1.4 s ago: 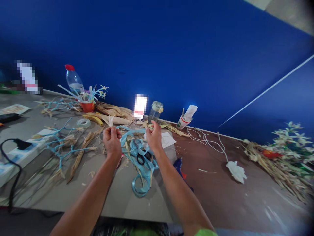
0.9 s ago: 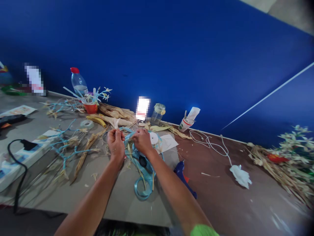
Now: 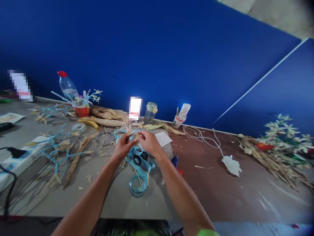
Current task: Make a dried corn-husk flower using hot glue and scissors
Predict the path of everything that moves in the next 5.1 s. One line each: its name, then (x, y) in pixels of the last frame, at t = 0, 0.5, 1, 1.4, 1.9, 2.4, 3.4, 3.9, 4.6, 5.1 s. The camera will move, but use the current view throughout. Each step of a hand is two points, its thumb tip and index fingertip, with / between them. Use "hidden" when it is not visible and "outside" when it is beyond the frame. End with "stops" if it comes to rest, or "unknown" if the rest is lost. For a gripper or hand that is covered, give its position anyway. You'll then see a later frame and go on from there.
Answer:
pale corn-husk flower: (129, 129) (114, 128) (118, 130) (121, 131) (133, 136) (129, 134) (141, 137) (140, 136) (142, 138) (141, 139)
broad tan corn-husk piece: (137, 138) (140, 140) (138, 142) (138, 144) (138, 148) (138, 144) (146, 137) stops
left hand: (137, 140)/(134, 138) (124, 134)/(121, 135) (125, 134)/(122, 137) (127, 135)/(125, 134) (141, 145)/(137, 147) (139, 142)/(136, 143) (140, 143)/(141, 145) (140, 142)/(137, 148) (142, 145)/(139, 149) (141, 145)/(139, 149)
right hand: (140, 137)/(136, 135) (144, 138)/(140, 136) (142, 142)/(139, 139) (142, 143)/(139, 141) (141, 146)/(139, 142) (141, 143)/(140, 144) (149, 136)/(150, 138) (147, 138)/(147, 139) stops

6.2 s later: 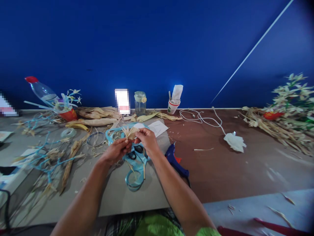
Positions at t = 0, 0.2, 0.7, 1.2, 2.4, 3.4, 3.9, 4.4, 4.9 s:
pale corn-husk flower: (128, 133) (127, 132) (79, 128) (79, 133) (90, 130) (116, 129) (118, 131) stops
broad tan corn-husk piece: (133, 132) (133, 132) (134, 134) (105, 146) stops
small tan corn-husk piece: hidden hidden hidden hidden (122, 119) (124, 134) (127, 137) stops
left hand: (130, 141)/(130, 145) (129, 140)/(132, 141) (87, 131)/(94, 130) (84, 133)/(91, 130) (95, 133)/(101, 131) (123, 136)/(123, 138) (126, 136)/(125, 139) (125, 136)/(125, 140) (126, 137)/(127, 136)
right hand: (135, 132)/(136, 133) (137, 131)/(137, 133) (139, 131)/(139, 134) (122, 131)/(121, 127) (125, 121)/(125, 121) (124, 136)/(129, 136) (129, 135)/(134, 138) (131, 133)/(135, 137) (129, 136)/(133, 136)

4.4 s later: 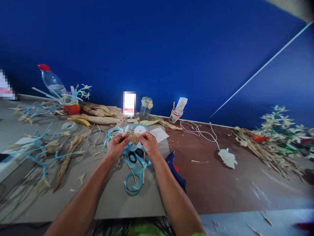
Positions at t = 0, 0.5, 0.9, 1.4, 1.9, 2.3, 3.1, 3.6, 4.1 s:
pale corn-husk flower: (125, 132) (127, 131) (128, 131) (125, 131) (124, 132) (117, 126) (132, 134) (133, 133) (136, 136)
left hand: (132, 138)/(130, 141) (133, 139)/(133, 139) (135, 140)/(133, 141) (134, 140)/(132, 142) (133, 138)/(130, 140) (122, 130)/(121, 134) (138, 140)/(134, 142) (133, 138)/(134, 140) (134, 138)/(136, 144)

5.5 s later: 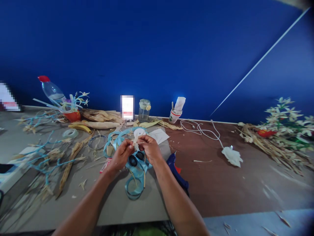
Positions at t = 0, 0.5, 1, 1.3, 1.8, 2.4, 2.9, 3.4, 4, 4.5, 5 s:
pale corn-husk flower: (135, 144) (136, 143) (136, 144) (136, 145) (137, 148) (136, 148) (135, 149) (127, 154) (136, 152) stops
left hand: (134, 145)/(133, 148) (134, 145)/(132, 146) (134, 145)/(131, 146) (134, 145)/(132, 146) (133, 148)/(133, 147) (133, 150)/(133, 149) (132, 149)/(132, 150) (129, 157)/(127, 156) (132, 153)/(133, 152) stops
right hand: (137, 140)/(138, 141) (136, 142)/(135, 144) (138, 142)/(134, 144) (136, 142)/(134, 143) (136, 142)/(139, 146) (142, 139)/(143, 142) (152, 132)/(152, 138) (146, 136)/(146, 140) (153, 157)/(152, 158) (140, 150)/(142, 155) (145, 150)/(146, 153)

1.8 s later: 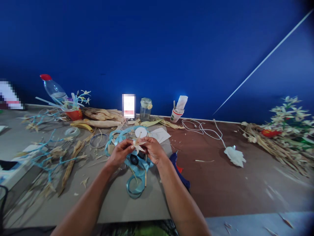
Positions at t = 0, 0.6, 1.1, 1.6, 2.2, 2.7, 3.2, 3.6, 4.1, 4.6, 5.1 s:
pale corn-husk flower: (138, 147) (138, 147) (136, 148) (129, 153) (137, 151) (138, 152) (140, 151) (137, 144) (136, 141) (136, 143) (122, 135)
left hand: (134, 147)/(134, 146) (134, 148)/(134, 148) (133, 148)/(133, 149) (130, 156)/(128, 155) (133, 152)/(134, 150) (134, 150)/(135, 149) (135, 150)/(134, 149) (134, 144)/(132, 143) (133, 143)/(131, 144) (132, 146)/(132, 145) (124, 140)/(124, 140)
right hand: (138, 141)/(141, 145) (143, 138)/(144, 141) (153, 131)/(154, 137) (147, 135)/(148, 139) (154, 156)/(153, 157) (142, 149)/(144, 154) (147, 149)/(148, 152) (153, 143)/(151, 151) (149, 144)/(147, 143) (143, 136)/(141, 138) (143, 137)/(141, 140)

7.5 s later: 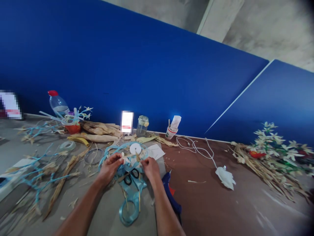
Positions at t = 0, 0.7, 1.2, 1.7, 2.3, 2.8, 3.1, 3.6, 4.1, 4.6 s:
pale corn-husk flower: (125, 159) (123, 158) (124, 161) (124, 161) (131, 166) (131, 168) (129, 170) (128, 170) (122, 158) (125, 162)
thin corn-husk strip: (138, 157) (152, 152) (156, 154) (149, 154) (133, 163) (133, 165) (130, 165) (128, 165) (141, 156) (131, 159)
left hand: (123, 159)/(123, 158) (122, 158)/(122, 158) (123, 160)/(123, 160) (123, 160)/(123, 160) (127, 163)/(127, 164) (128, 165)/(129, 166) (126, 166)/(128, 168) (125, 166)/(126, 168) (119, 158)/(119, 158) (123, 160)/(123, 161)
right hand: (142, 162)/(142, 164) (151, 153)/(151, 155) (158, 154)/(158, 153) (151, 156)/(146, 156) (136, 161)/(128, 163) (133, 162)/(131, 173) (133, 163)/(135, 175) (132, 164)/(133, 175) (145, 155)/(139, 163) (133, 161)/(129, 158)

